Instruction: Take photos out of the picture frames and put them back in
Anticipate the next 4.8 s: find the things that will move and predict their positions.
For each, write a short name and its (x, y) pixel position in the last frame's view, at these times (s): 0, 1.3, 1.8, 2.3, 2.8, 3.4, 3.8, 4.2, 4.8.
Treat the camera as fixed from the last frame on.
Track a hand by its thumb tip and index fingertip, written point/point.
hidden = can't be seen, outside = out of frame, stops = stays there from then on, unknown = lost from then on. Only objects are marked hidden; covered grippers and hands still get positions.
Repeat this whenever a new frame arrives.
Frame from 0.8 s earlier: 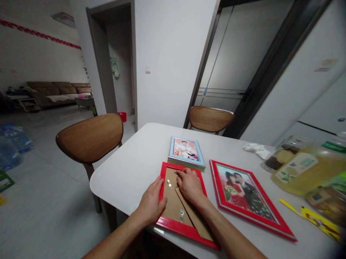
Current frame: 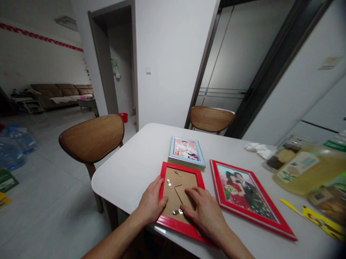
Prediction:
red picture frame: (183, 200) (191, 203) (190, 202) stops
brown backing board with stand: (182, 198) (138, 185) (129, 188) stops
purple wedding photo with cream back: hidden (190, 199) (182, 186) (156, 187) (158, 187) (155, 184) (174, 177) (195, 196) (190, 198)
left hand: (165, 197)/(164, 178) (127, 179)/(125, 168) (197, 215)/(208, 194) (139, 193)/(138, 180) (153, 213)/(159, 191) (154, 201)/(163, 189) (158, 176)/(163, 172) (173, 207)/(171, 186) (179, 229)/(178, 203)
right hand: (185, 204)/(185, 191) (208, 197)/(211, 183) (204, 190)/(211, 177) (209, 197)/(211, 189) (205, 195)/(206, 188) (196, 199)/(194, 191) (190, 186)/(182, 183) (208, 188)/(201, 178) (199, 186)/(202, 187)

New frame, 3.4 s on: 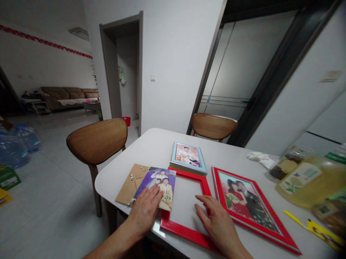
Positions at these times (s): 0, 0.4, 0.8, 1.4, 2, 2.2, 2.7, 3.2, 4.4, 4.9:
red picture frame: (189, 205) (189, 205) (189, 205) (189, 205) (189, 205) (189, 205) (189, 205) (186, 199) (183, 197) (182, 196)
brown backing board with stand: (133, 186) (133, 186) (133, 186) (133, 186) (137, 188) (139, 189) (190, 203) (186, 198) (183, 197) (183, 197)
purple wedding photo with cream back: (157, 188) (176, 181) (196, 201) (191, 203) (190, 203) (190, 203) hidden hidden hidden hidden
left hand: (155, 204)/(165, 193) (161, 179)/(165, 175) (174, 211)/(172, 190) (179, 234)/(179, 207) (126, 216)/(133, 196) (131, 212)/(136, 193) (187, 232)/(189, 212) (184, 243)/(181, 215) (176, 234)/(173, 218) (177, 230)/(173, 218)
right hand: (197, 204)/(195, 196) (191, 191)/(183, 187) (209, 194)/(203, 184) (200, 191)/(204, 194) (142, 213)/(144, 198) (151, 210)/(147, 193) (210, 233)/(205, 216) (198, 221)/(193, 209) (194, 199)/(192, 194) (169, 185)/(167, 187)

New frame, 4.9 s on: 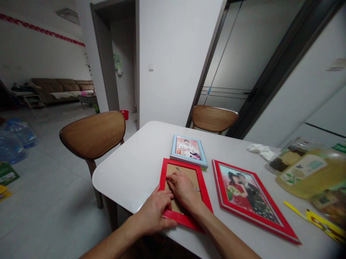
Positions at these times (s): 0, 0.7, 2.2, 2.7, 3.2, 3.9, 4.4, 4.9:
red picture frame: (184, 192) (184, 192) (253, 185) (250, 188) (251, 191) stops
light blue picture frame: (189, 149) (189, 149) (189, 149) (189, 149) (187, 151) (182, 181) (182, 196) (182, 196)
brown backing board with stand: hidden hidden hidden hidden hidden (187, 181) (183, 194) (182, 194)
left hand: (178, 225)/(173, 213) (175, 228)/(174, 214) (241, 200)/(228, 174) (232, 199)/(229, 184) (180, 165)/(184, 162) (166, 167)/(169, 159) (164, 196)/(159, 174) (163, 197)/(160, 176)
right hand: (169, 180)/(167, 181) (178, 169)/(178, 171) (264, 188)/(256, 180) (269, 188)/(267, 183) (197, 172)/(195, 172) (206, 217)/(199, 196) (179, 227)/(170, 213) (193, 204)/(189, 200)

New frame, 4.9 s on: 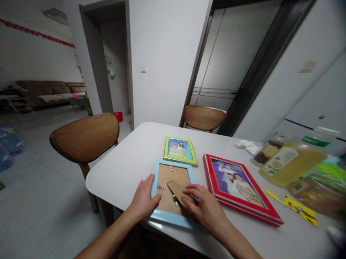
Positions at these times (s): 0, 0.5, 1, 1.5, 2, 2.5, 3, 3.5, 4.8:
light blue picture frame: (175, 192) (175, 192) (174, 190) (180, 198) (179, 196) (177, 193) stops
brown backing board with stand: (175, 190) (175, 190) (174, 188) (179, 195) (178, 195) (177, 191) stops
left hand: (158, 195)/(154, 175) (157, 194)/(155, 175) (171, 205)/(175, 194) (175, 201)/(176, 200) (160, 196)/(161, 179) (157, 193)/(159, 177) stops
right hand: (185, 198)/(182, 195) (184, 204)/(183, 193) (185, 202)/(180, 191) (184, 211)/(182, 196) (194, 191)/(190, 191) (169, 188)/(165, 187) (163, 184)/(161, 186) (172, 199)/(170, 200) (179, 199)/(177, 186)

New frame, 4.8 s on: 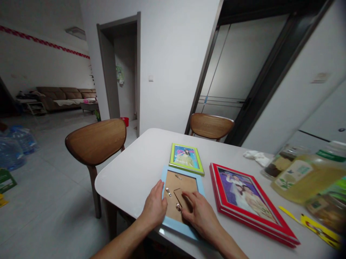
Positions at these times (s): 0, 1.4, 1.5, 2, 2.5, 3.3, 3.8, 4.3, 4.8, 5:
brown backing board with stand: (182, 198) (136, 182) (136, 182) (136, 182) (136, 182) (136, 182) (136, 182) (136, 182) (136, 182) (139, 183)
pink wedding photo with cream back: hidden (185, 197) (186, 196) (156, 182) (156, 190) (167, 179) (187, 198) (181, 196) stops
left hand: (164, 199)/(164, 183) (181, 218)/(177, 190) (199, 230)/(193, 196) (146, 186)/(145, 172) (145, 203)/(143, 186) (162, 183)/(165, 177) (171, 215)/(172, 193) (176, 216)/(177, 205) (168, 213)/(170, 197) (140, 203)/(138, 185)
right hand: (185, 208)/(183, 194) (207, 200)/(210, 187) (205, 199)/(210, 183) (205, 206)/(208, 194) (195, 200)/(195, 191) (182, 186)/(181, 180) (200, 191)/(202, 182) (191, 193)/(192, 187) (192, 195)/(192, 188) (176, 194)/(175, 185)

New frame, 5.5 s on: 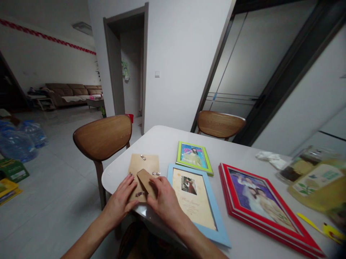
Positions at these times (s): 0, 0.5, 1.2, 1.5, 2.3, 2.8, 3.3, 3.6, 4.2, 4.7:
light blue picture frame: (194, 199) (194, 199) (189, 191) (190, 190) (190, 193) (188, 195) (188, 194) (188, 195) (187, 193) (243, 183)
brown backing board with stand: (143, 178) (192, 196) (187, 190) (187, 190) (187, 194) (187, 194) (187, 194) (187, 194) (184, 191) (202, 163)
pink wedding photo with cream back: (194, 197) hidden hidden hidden hidden hidden hidden hidden hidden (233, 183)
left hand: (137, 197)/(139, 182) (187, 219)/(186, 196) (184, 226)/(181, 207) (182, 232)/(177, 214) (181, 232)/(177, 214) (180, 231)/(176, 215) (180, 231)/(175, 215) (179, 231)/(174, 214) (178, 220)/(172, 210) (217, 190)/(195, 168)
right hand: (152, 194)/(148, 179) (208, 214)/(203, 203) (190, 218)/(185, 204) (187, 227)/(180, 215) (202, 197)/(197, 192) (186, 192)/(181, 188) (179, 185)/(174, 183) (183, 170)/(184, 174) (211, 169)/(208, 169) (228, 188)/(222, 186)

